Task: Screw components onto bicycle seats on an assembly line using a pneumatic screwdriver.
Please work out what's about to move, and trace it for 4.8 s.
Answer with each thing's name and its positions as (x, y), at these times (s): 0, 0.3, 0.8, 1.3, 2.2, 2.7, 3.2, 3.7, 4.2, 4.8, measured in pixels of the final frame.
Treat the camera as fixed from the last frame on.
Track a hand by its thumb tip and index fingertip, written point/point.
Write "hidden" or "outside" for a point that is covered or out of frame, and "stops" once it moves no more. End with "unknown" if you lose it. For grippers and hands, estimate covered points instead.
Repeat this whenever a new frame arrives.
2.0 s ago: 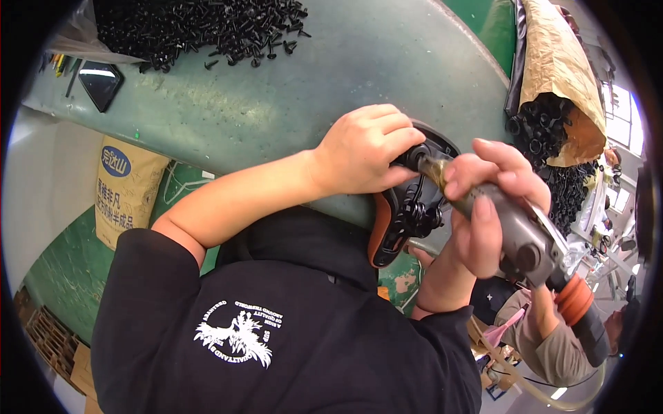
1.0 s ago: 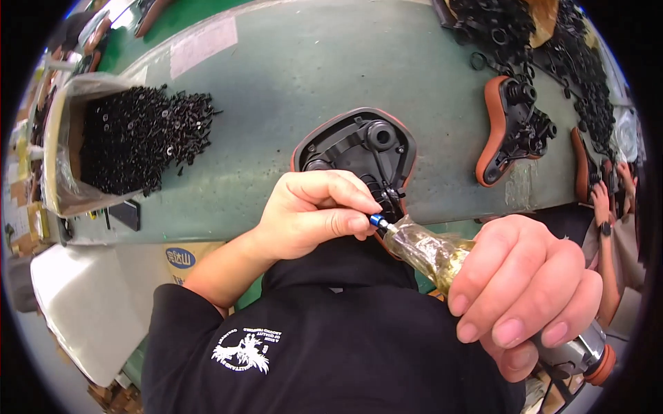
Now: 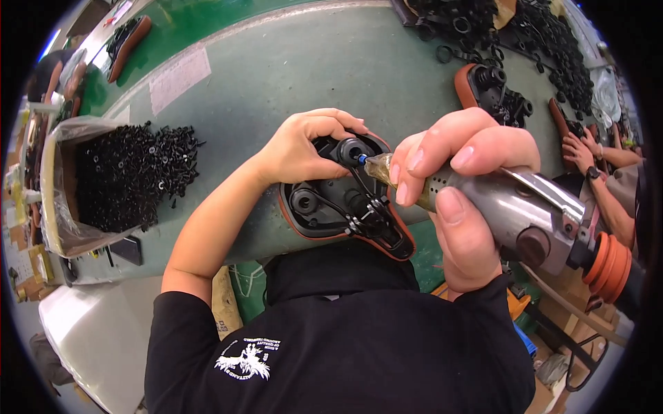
pneumatic screwdriver: (497, 210) (430, 198) (421, 166) (517, 187) (441, 236) (449, 298) (458, 287) (318, 228) (296, 208) (422, 244)
brown and black bicycle seat: (342, 197) (345, 207) (348, 207) (170, 49) (139, 38) hidden hidden hidden hidden hidden
brown and black bicycle seat: (492, 95) (492, 95) (492, 95) (492, 95) (335, 179) (334, 171) (334, 171) (338, 179) (340, 188) (338, 187)
left hand: (342, 171)/(344, 144) (347, 178)/(351, 149) (352, 175)/(356, 147) (144, 72)/(133, 73) (194, 169)/(190, 168) (311, 238)/(320, 224) (301, 208)/(275, 168) (313, 178)/(293, 152) (322, 179)/(300, 153) (207, 160)/(200, 155)
right hand: (441, 207)/(469, 160) (360, 189)/(373, 152) (353, 158)/(358, 125) (493, 181)/(500, 165) (414, 262)/(407, 234) (434, 338)/(472, 299) (424, 323)/(467, 291) (317, 224)/(294, 182) (278, 197)/(276, 179) (408, 261)/(437, 222)

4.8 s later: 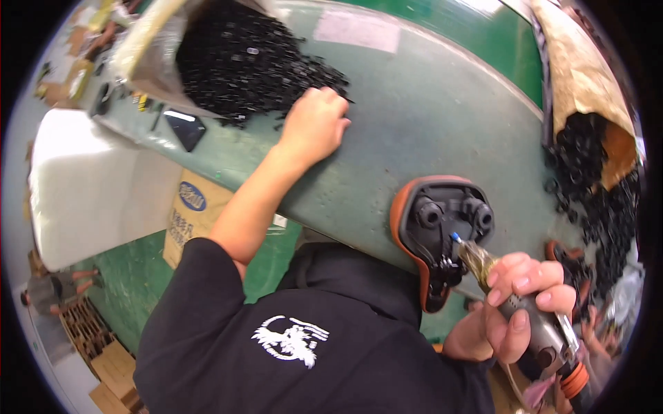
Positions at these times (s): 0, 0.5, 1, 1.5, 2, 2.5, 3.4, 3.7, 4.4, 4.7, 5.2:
pneumatic screwdriver: (528, 316) (518, 314) (536, 358) (556, 356) (544, 315) (540, 276) (561, 281) (562, 287) (472, 280) (547, 332) (546, 356)
brown and black bicycle seat: (440, 233) (440, 233) (440, 233) (453, 248) (452, 257) (458, 261) outside outside outside outside hidden
brown and black bicycle seat: (570, 271) (570, 271) (570, 271) (570, 271) (570, 271) (570, 271) (570, 271) (570, 271) (467, 236) (471, 233) (471, 233)
left hand: (342, 121)/(340, 113) (447, 231)/(449, 233) (439, 281)/(457, 273) (453, 215)/(486, 199) (450, 237)/(464, 217) (458, 236)/(475, 222) (356, 81)/(349, 75) (307, 120)/(307, 112) (382, 136)/(393, 128) (393, 202)/(410, 200) (431, 260)/(451, 256)
right hand: (514, 322)/(543, 308) (545, 350)/(566, 330) (514, 381)/(542, 368) (535, 345)/(566, 338) (514, 280)/(540, 271) (503, 237)/(521, 226) (563, 264)/(563, 266) (564, 271)/(565, 276) (452, 302)/(452, 286) (519, 330)/(539, 309) (523, 357)/(554, 337)

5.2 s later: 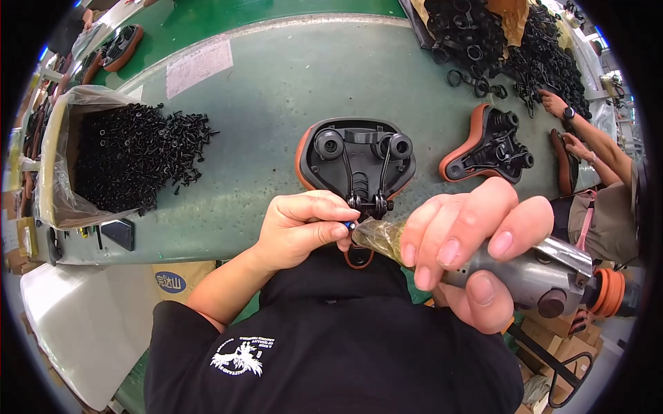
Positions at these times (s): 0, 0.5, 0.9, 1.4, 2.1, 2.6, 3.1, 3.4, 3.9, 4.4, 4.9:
pneumatic screwdriver: (508, 274) (503, 244) (433, 217) (356, 201) (421, 236) (486, 243) (521, 276) (530, 268) (533, 243) (491, 211) (430, 196)
brown and black bicycle seat: (356, 174) (356, 180) (367, 183) (368, 198) (360, 190) (356, 186) (356, 186) (356, 186) (356, 186) (360, 211) (344, 221)
left hand: (337, 226)/(354, 211) (333, 164)/(336, 128) (344, 175)/(333, 141) (341, 179)/(330, 157) (321, 204)/(304, 179) (208, 136)/(205, 131) (367, 226)/(376, 216) (378, 222)/(386, 217) (354, 170)/(370, 119) (362, 189)/(376, 163) (368, 193)/(381, 169)
right hand: (470, 289)/(504, 244) (483, 253)/(516, 209) (426, 226)/(436, 165) (342, 192)/(348, 154) (418, 258)/(428, 209) (458, 247)/(493, 222) (506, 330)/(547, 293) (511, 305)/(547, 274) (516, 276)/(553, 236) (463, 213)/(482, 173) (402, 195)/(426, 160)

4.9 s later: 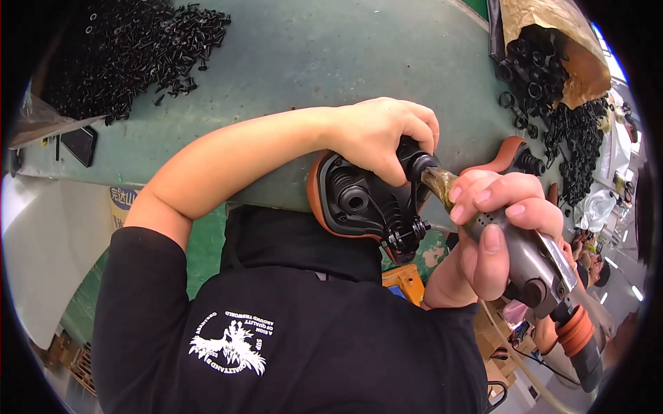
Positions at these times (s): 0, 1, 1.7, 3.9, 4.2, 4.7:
pneumatic screwdriver: (515, 250) (522, 235) (451, 194) (525, 282) (484, 251) (456, 229)
brown and black bicycle seat: (368, 202) outside hidden hidden hidden hidden
brown and black bicycle seat: (513, 158) (513, 158) (429, 131) (403, 168) (398, 175) (398, 180)
left hand: (394, 175)/(418, 157) outside (218, 57)/(212, 49) (378, 139)/(387, 107) (375, 142)/(381, 109) (381, 143)/(384, 115)
right hand: (488, 233)/(525, 213) (515, 213)/(519, 210) (424, 210)/(428, 191) (500, 272)/(546, 244) (476, 253)/(521, 216) (446, 217)/(492, 172)

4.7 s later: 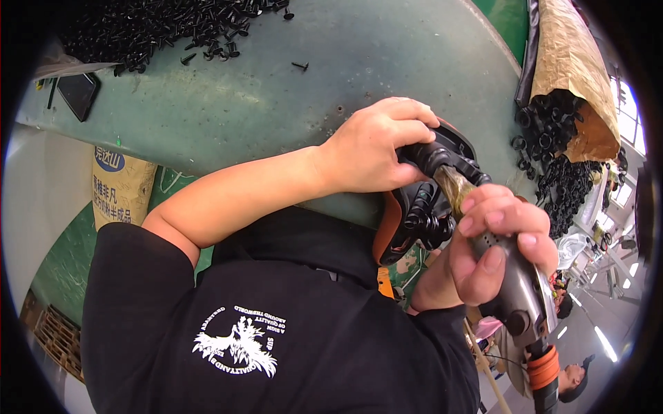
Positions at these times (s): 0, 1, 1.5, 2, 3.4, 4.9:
pneumatic screwdriver: (502, 271) (521, 330) (523, 353) (539, 347) (527, 311) (472, 280)
brown and black bicycle seat: (420, 202) (408, 182) (408, 182) (408, 182) (424, 209) hidden
brown and black bicycle seat: (523, 224) (523, 224) (523, 224) (523, 224) (523, 224) (431, 169)
small black screw: (300, 67) (306, 77) (472, 274) (579, 325) hidden hidden
left hand: (417, 166)/(430, 142) (298, 79)/(306, 61) (435, 262)/(455, 256) (439, 178)/(485, 157) (417, 175)/(443, 163) (347, 83)/(353, 81)
right hand: (494, 259)/(538, 239) (511, 329)/(545, 315) (505, 374)/(529, 365) (519, 348)/(549, 344) (519, 302)/(546, 286) (441, 293)/(452, 272)

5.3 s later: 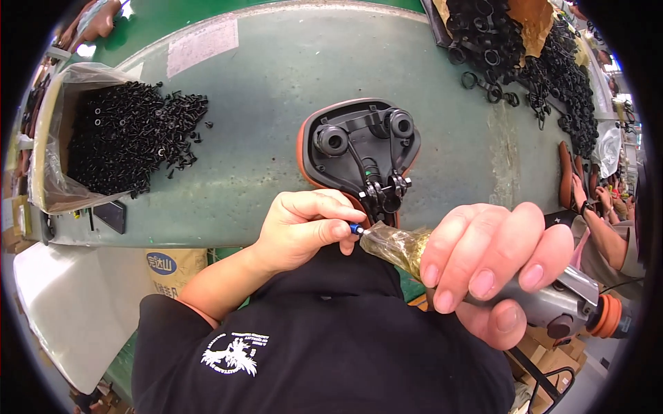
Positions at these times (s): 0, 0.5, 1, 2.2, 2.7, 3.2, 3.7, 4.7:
pneumatic screwdriver: (513, 290) (520, 281) (471, 191) (351, 140) (384, 205) (507, 244) (536, 268) (494, 196)
brown and black bicycle seat: (359, 157) (359, 157) (366, 163) (368, 175) (366, 179) (354, 167) (354, 167) (366, 188)
left hand: (341, 228)/(356, 215) (338, 200)/(331, 151) (335, 155)/(324, 123) (345, 155)/(322, 129) (334, 177)/(315, 151) (225, 114)/(224, 119) (371, 209)/(390, 198) (377, 163)/(387, 138)
right hand: (500, 317)/(536, 273) (480, 317)/(525, 292) (416, 195)/(443, 141) (318, 133)/(324, 85) (359, 207)/(344, 145) (488, 263)/(519, 226) (521, 302)/(556, 274) (435, 169)/(466, 143)

